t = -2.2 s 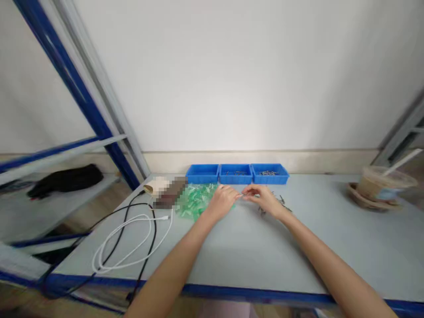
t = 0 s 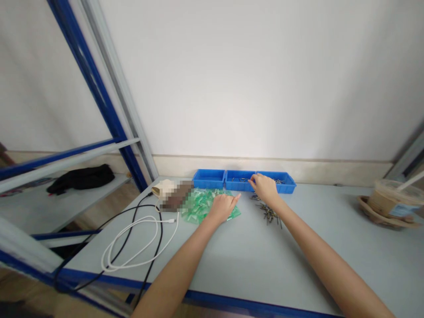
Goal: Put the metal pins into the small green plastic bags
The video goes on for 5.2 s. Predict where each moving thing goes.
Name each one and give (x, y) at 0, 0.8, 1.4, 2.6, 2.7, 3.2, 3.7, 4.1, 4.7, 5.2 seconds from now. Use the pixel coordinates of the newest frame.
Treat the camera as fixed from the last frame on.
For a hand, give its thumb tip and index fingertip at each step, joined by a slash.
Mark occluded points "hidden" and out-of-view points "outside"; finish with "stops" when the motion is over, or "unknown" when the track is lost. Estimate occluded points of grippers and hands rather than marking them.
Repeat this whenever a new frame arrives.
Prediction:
metal pin: hidden (248, 204) (248, 203) (249, 202) (247, 188) hidden hidden hidden hidden hidden
left hand: (239, 195)/(231, 206) (247, 207)/(244, 207) (246, 204)/(244, 205) (243, 201)/(240, 208) (240, 197)/(236, 206) (248, 207)/(239, 212) (248, 207)/(247, 201) (247, 208)/(250, 206) stops
right hand: (249, 180)/(252, 182) (251, 204)/(249, 203) (250, 205)/(250, 205) (250, 202)/(255, 207) (248, 188)/(252, 196) (262, 199)/(264, 198) (251, 203)/(250, 204) (251, 208)/(257, 200) (256, 204)/(256, 208) (255, 202)/(256, 207)

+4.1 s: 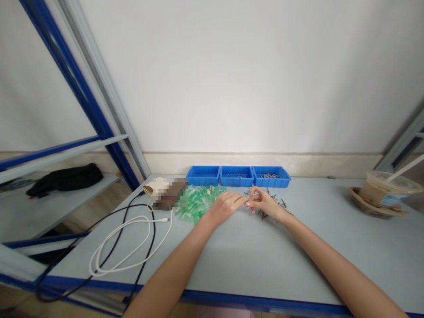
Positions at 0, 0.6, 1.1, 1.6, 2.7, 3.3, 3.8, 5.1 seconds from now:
metal pin: (248, 201) (249, 201) (248, 200) (247, 203) (247, 203) (239, 179) hidden hidden
left hand: (242, 204)/(245, 202) (244, 204)/(241, 203) (245, 205)/(243, 203) (244, 205)/(241, 204) (246, 206)/(240, 204) (235, 191)/(231, 200) (238, 195)/(231, 202) (241, 199)/(240, 205)
right hand: (247, 204)/(252, 196) (252, 200)/(252, 204) (251, 198)/(252, 203) (250, 200)/(250, 205) (251, 204)/(250, 207) (241, 179)/(244, 188) (256, 199)/(250, 200) (249, 199)/(248, 199)

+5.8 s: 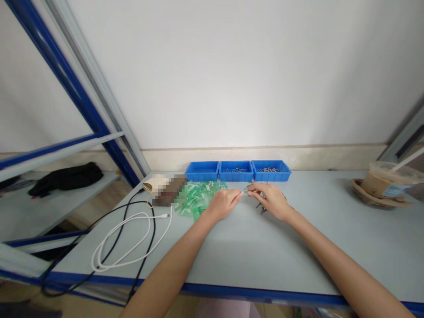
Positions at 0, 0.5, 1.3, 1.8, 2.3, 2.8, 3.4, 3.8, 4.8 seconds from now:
left hand: (241, 194)/(237, 202) (242, 195)/(239, 199) (243, 198)/(241, 201) (240, 193)/(235, 203) (235, 188)/(230, 199) (241, 198)/(237, 194) (242, 195)/(239, 197) stops
right hand: (249, 193)/(248, 194) (249, 194)/(249, 194) (249, 194)/(249, 195) (246, 191)/(247, 197) (245, 180)/(250, 181) (248, 193)/(248, 195) (248, 194)/(247, 194) (247, 196)/(245, 194) (248, 194)/(249, 195)

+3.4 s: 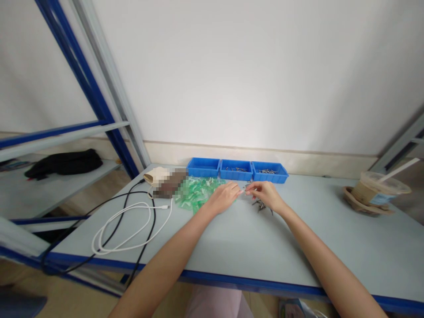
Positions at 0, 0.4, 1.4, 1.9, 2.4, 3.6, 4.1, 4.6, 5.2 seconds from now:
left hand: (241, 192)/(238, 195) (241, 193)/(238, 193) (243, 193)/(240, 192) (241, 192)/(236, 194) (231, 182)/(228, 188) (240, 198)/(237, 198) (242, 195)/(238, 197) stops
right hand: (246, 192)/(246, 192) (246, 193)/(244, 192) (247, 192)/(247, 193) (245, 195)/(245, 194) (241, 161)/(244, 156) (247, 198)/(246, 200) (248, 194)/(248, 196) stops

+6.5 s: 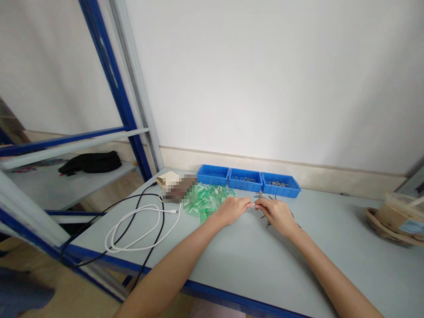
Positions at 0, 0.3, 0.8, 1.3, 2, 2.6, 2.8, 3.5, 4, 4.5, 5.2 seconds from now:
metal pin: (254, 204) (251, 206) (252, 166) hidden hidden hidden hidden hidden hidden hidden hidden
metal pin: hidden hidden hidden (260, 201) (253, 198) (250, 199) (251, 199) (252, 199) (252, 198) (251, 200) (252, 174)
left hand: (252, 205)/(249, 206) (249, 201)/(243, 209) (240, 195)/(235, 202) (242, 198)/(237, 204) (251, 205)/(249, 200) (247, 201)/(245, 202) (247, 200)/(243, 203) (248, 200)/(245, 200) (247, 200)/(243, 204) (247, 202)/(244, 204) (242, 193)/(238, 203)
right hand: (258, 205)/(254, 206) (255, 207)/(254, 210) (252, 168)/(256, 171) (264, 203)/(262, 201) (255, 195)/(262, 200) (253, 198)/(253, 197) (253, 199)/(253, 200) (255, 199)/(254, 205) (253, 201)/(251, 199) (253, 202)/(252, 200) (253, 170)/(251, 183)

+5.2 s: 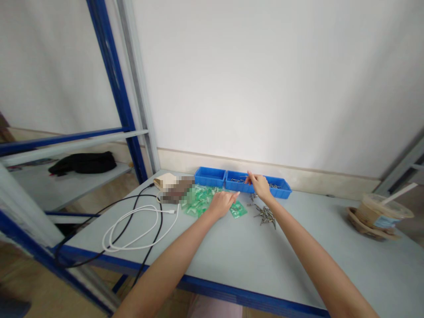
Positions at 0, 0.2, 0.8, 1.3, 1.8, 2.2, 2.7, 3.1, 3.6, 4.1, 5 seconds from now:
metal pin: hidden hidden (246, 205) (246, 204) (246, 202) (247, 202) (248, 202) (245, 202) (244, 191) hidden hidden
left hand: (239, 193)/(235, 204) (241, 196)/(235, 205) (246, 207)/(244, 202) (244, 204)/(241, 204) (245, 203)/(244, 204) (245, 204)/(245, 204) (247, 204)/(245, 204) (243, 198)/(236, 208) (239, 194)/(234, 206) (241, 201)/(241, 194) (244, 202)/(239, 203)
right hand: (249, 172)/(247, 185) (250, 179)/(252, 182) (248, 204)/(247, 205) (249, 204)/(248, 205) (249, 204)/(247, 205) (250, 203)/(248, 204) (250, 202)/(249, 204) (248, 202)/(248, 206) (249, 191)/(245, 191) (247, 196)/(246, 198) (245, 204)/(245, 204)

